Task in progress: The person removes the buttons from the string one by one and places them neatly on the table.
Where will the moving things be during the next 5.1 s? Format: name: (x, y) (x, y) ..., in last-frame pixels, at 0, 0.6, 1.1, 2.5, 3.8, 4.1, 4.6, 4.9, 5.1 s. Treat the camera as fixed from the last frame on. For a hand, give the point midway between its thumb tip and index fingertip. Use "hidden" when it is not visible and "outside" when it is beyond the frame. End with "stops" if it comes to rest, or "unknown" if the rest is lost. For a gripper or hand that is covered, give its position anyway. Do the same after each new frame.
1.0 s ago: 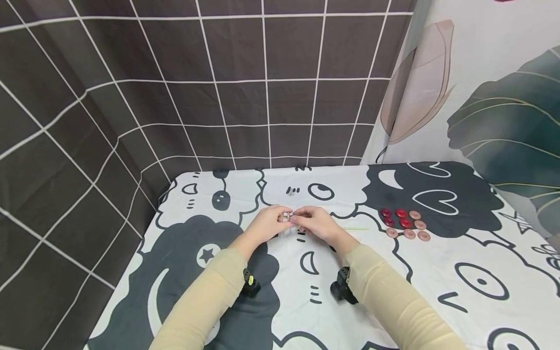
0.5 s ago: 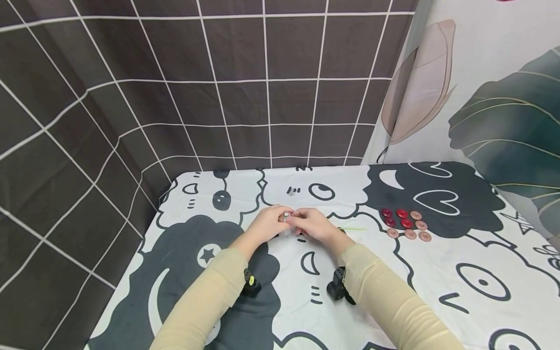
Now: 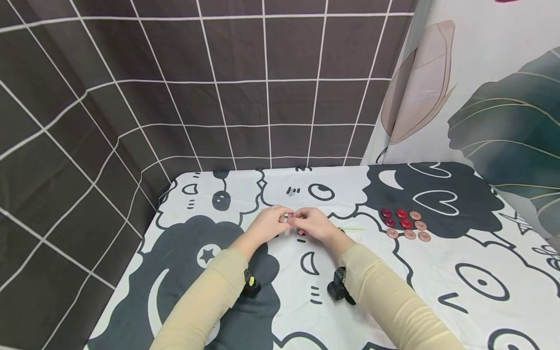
pink round button: (291, 217) (298, 218) (309, 216) (342, 216) (366, 216) (372, 218) (381, 219) (388, 220) (392, 220)
thin light green string: (347, 228) (351, 229) (302, 216) (325, 218) (328, 219) (330, 218) (330, 226) stops
right hand: (293, 221) (300, 220) (313, 218) (347, 217) (372, 218) (378, 219) (387, 220) (393, 221) (398, 221)

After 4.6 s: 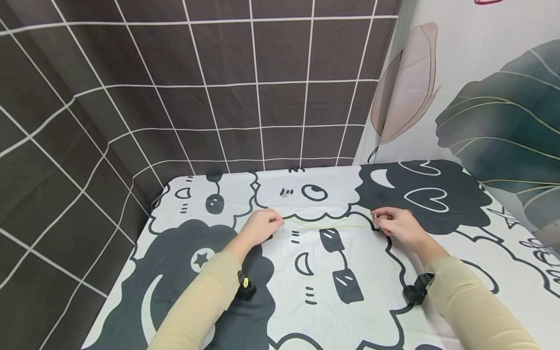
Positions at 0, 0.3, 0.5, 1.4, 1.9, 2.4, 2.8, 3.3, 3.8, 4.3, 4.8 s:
pink round button: (374, 218) (380, 219) (384, 218) (396, 217) (404, 220) (406, 225) (412, 229) (416, 236) (423, 242) stops
right hand: (379, 219) (385, 220) (389, 219) (401, 219) (409, 219) (412, 227) (418, 233) (420, 240) (425, 248) stops

